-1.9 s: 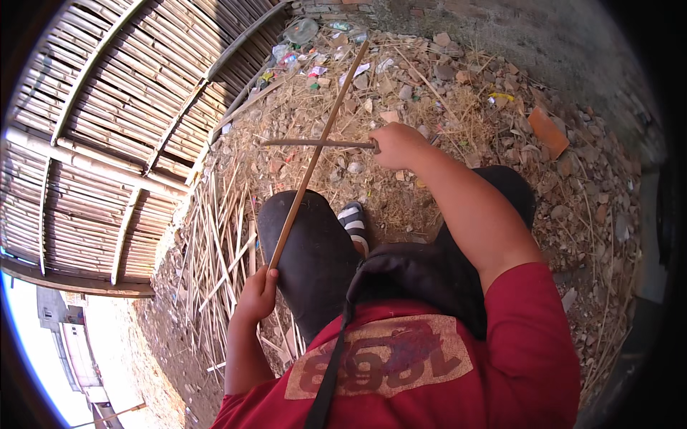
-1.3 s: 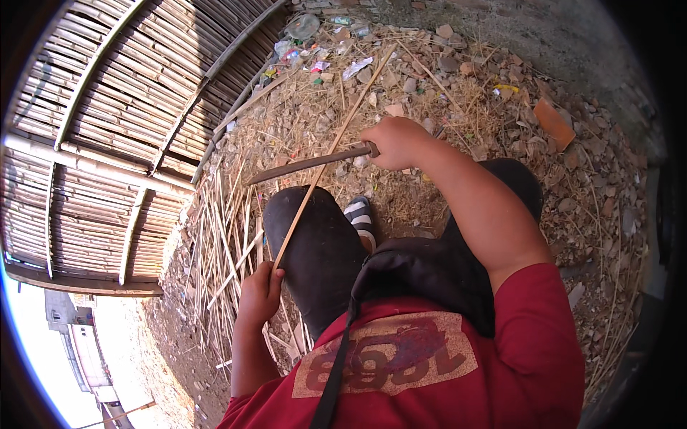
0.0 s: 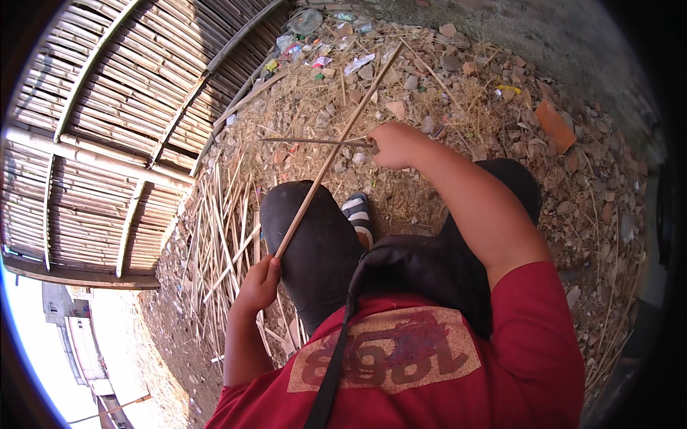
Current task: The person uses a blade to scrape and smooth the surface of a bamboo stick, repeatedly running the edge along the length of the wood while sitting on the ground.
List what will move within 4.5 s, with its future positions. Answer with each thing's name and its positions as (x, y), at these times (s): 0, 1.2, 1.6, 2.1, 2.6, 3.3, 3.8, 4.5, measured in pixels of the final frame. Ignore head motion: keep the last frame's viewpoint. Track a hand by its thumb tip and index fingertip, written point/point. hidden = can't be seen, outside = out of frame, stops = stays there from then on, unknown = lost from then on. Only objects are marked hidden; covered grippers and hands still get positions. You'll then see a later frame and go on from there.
long thin bamboo strip: (330, 161) (327, 164) (326, 160) (320, 179) (323, 178) (328, 167) (331, 173) (331, 175)
machete with dark curved blade: (325, 140) (330, 135) (360, 96) (393, 70) (392, 76) (387, 57) (370, 62) (328, 149)
left hand: (276, 258)/(276, 270) (279, 267)/(281, 277) (276, 274)/(281, 289) (269, 278)/(272, 285) (261, 285)/(258, 289) (288, 259)/(272, 264) (289, 267)/(278, 276) (288, 268)/(281, 277)
right hand: (381, 158)/(378, 150) (389, 150)/(386, 141) (399, 129)/(401, 111) (382, 103)/(393, 108) (374, 104)/(381, 109) (374, 99)/(376, 103) (367, 114)/(369, 117) (382, 155)/(389, 143)

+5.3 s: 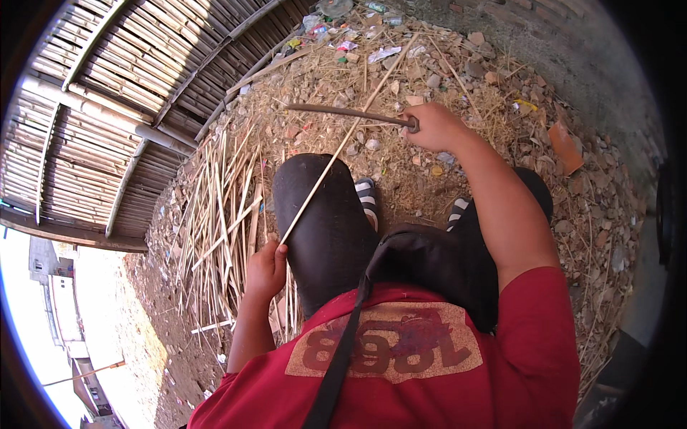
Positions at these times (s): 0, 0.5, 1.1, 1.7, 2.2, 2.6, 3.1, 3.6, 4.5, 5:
long thin bamboo strip: (338, 152) (327, 151) (322, 182) (324, 174) (325, 178) (332, 173) (329, 180) (328, 186) (328, 184) (332, 182)
machete with dark curved blade: (359, 114) (365, 99) (367, 128) (343, 129) (382, 102) (359, 125) (370, 121) (364, 127) (396, 102) (359, 130)
right hand: (408, 141)/(408, 130) (411, 129)/(412, 119) (416, 150)/(414, 145) (400, 151)/(398, 141) (415, 140)/(417, 130) (415, 142)/(412, 128) (418, 145)/(416, 136) (416, 147)/(414, 139) (425, 131)/(424, 117) (414, 149)/(412, 138)

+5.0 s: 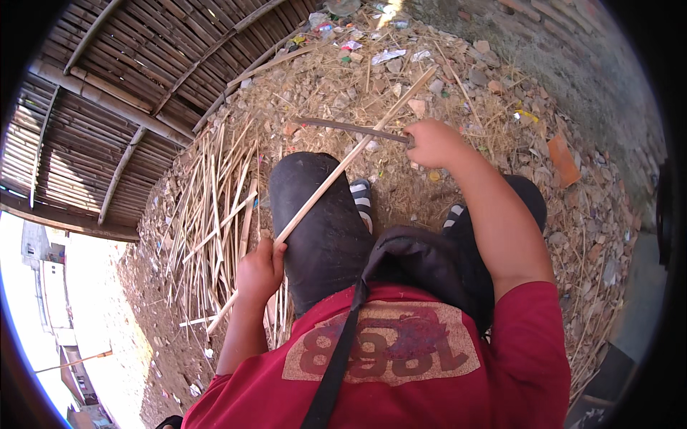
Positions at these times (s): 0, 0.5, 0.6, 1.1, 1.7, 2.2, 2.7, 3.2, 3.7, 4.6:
long thin bamboo strip: (330, 180) (328, 181) (324, 185) (326, 172) (330, 175) (328, 179) (329, 185) (326, 190) (316, 189) (326, 162)
machete with dark curved blade: (361, 130) (356, 136) (419, 110) (368, 118) (352, 139) (354, 147) (373, 134) (381, 115) (388, 77) (403, 55)
left hand: (281, 246)/(269, 253) (279, 246)/(269, 252) (277, 245)/(268, 251) (276, 245)/(269, 259) (276, 245)/(269, 255) (276, 245)/(267, 255) (284, 246)/(272, 256) (286, 248)/(277, 257) (284, 246)/(277, 252) (281, 227)/(274, 241)
right hand: (415, 152)/(413, 141) (418, 149)/(418, 137) (430, 138)/(433, 128) (411, 147)/(410, 135) (415, 149)/(413, 136) (416, 157)/(412, 145) (420, 153)/(425, 139) (425, 141)/(429, 124) (429, 119)/(441, 108) (438, 101)/(447, 88)

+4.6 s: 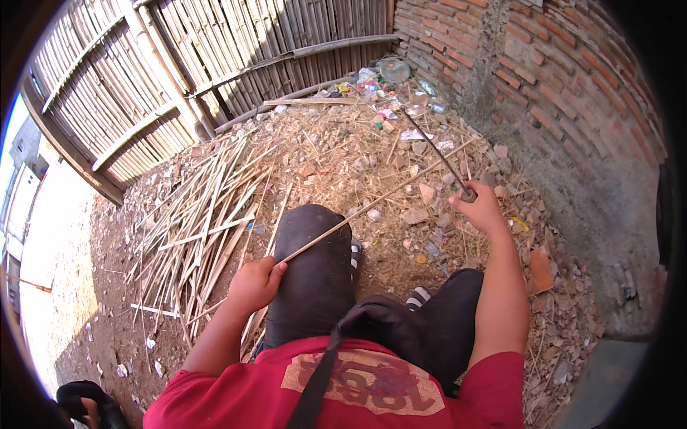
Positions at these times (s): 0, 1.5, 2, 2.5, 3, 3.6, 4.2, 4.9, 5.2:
long thin bamboo strip: (341, 223) (350, 222) (339, 228) (340, 229) (341, 229) (345, 229) (341, 236) stops
machete with dark curved blade: (438, 152) (409, 185) (396, 197) (370, 212) (367, 207) (395, 197) (396, 203) (406, 197) (374, 210)
left hand: (283, 265)/(270, 274) (292, 247)/(278, 256) (290, 254)/(275, 266) (289, 267)/(275, 277) (290, 263)/(276, 273) (290, 261)/(275, 271) (284, 268)/(271, 277) stops
right hand: (451, 202)/(462, 192) (432, 217)/(441, 212) (421, 230)/(428, 223) (409, 240)/(412, 228) (402, 232)/(410, 220) (413, 236)/(419, 226) (418, 237)/(419, 226) (426, 235)/(429, 227) (421, 236)/(424, 230)

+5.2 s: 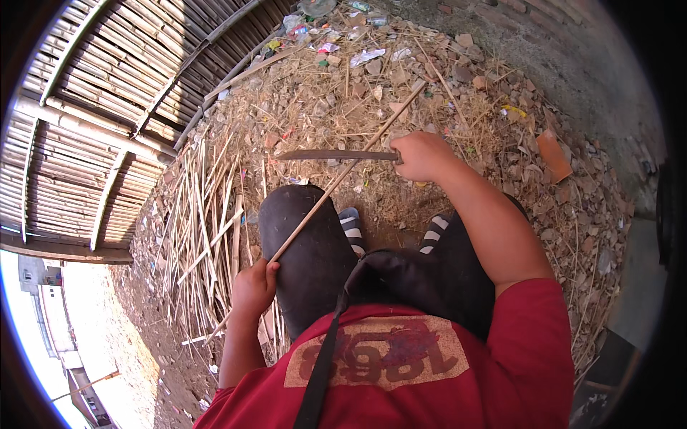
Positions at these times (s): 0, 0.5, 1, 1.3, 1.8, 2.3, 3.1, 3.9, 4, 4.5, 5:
long thin bamboo strip: (321, 201) (326, 200) (326, 195) (325, 195) (326, 193) (324, 194) (327, 192) (329, 188) stops
machete with dark curved blade: (346, 154) (367, 139) (366, 127) (373, 120) (358, 145) (358, 131) (363, 140) (347, 161) (351, 161) (355, 137) (350, 150)
right hand: (407, 163)/(410, 154) (421, 158)/(421, 147) (417, 150)/(425, 140) (420, 146)/(425, 136) (413, 157)/(417, 148) (410, 155)/(412, 145) (410, 162)/(416, 152) (405, 170)/(408, 160) (406, 169)/(411, 160) (407, 158)/(416, 152) (401, 163)/(410, 155)

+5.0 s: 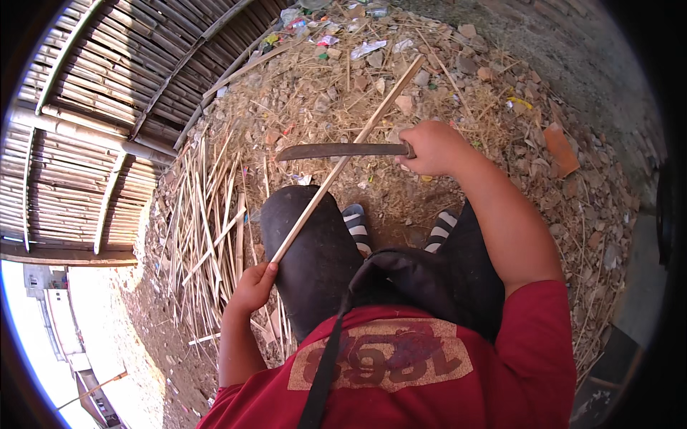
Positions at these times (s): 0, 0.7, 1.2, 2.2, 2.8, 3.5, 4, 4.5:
long thin bamboo strip: (326, 186) (323, 186) (320, 179) (328, 200) (328, 193) stops
machete with dark curved blade: (350, 149) (370, 113) (379, 100) (345, 163) (364, 117) (360, 137) (375, 105) (371, 118)
right hand: (404, 161)/(413, 152) (413, 144)/(420, 140) (415, 144)/(423, 129) (402, 178)/(405, 157) (405, 160)/(412, 145) (407, 164)/(415, 151) (410, 149)/(420, 137) (410, 155)/(419, 138)

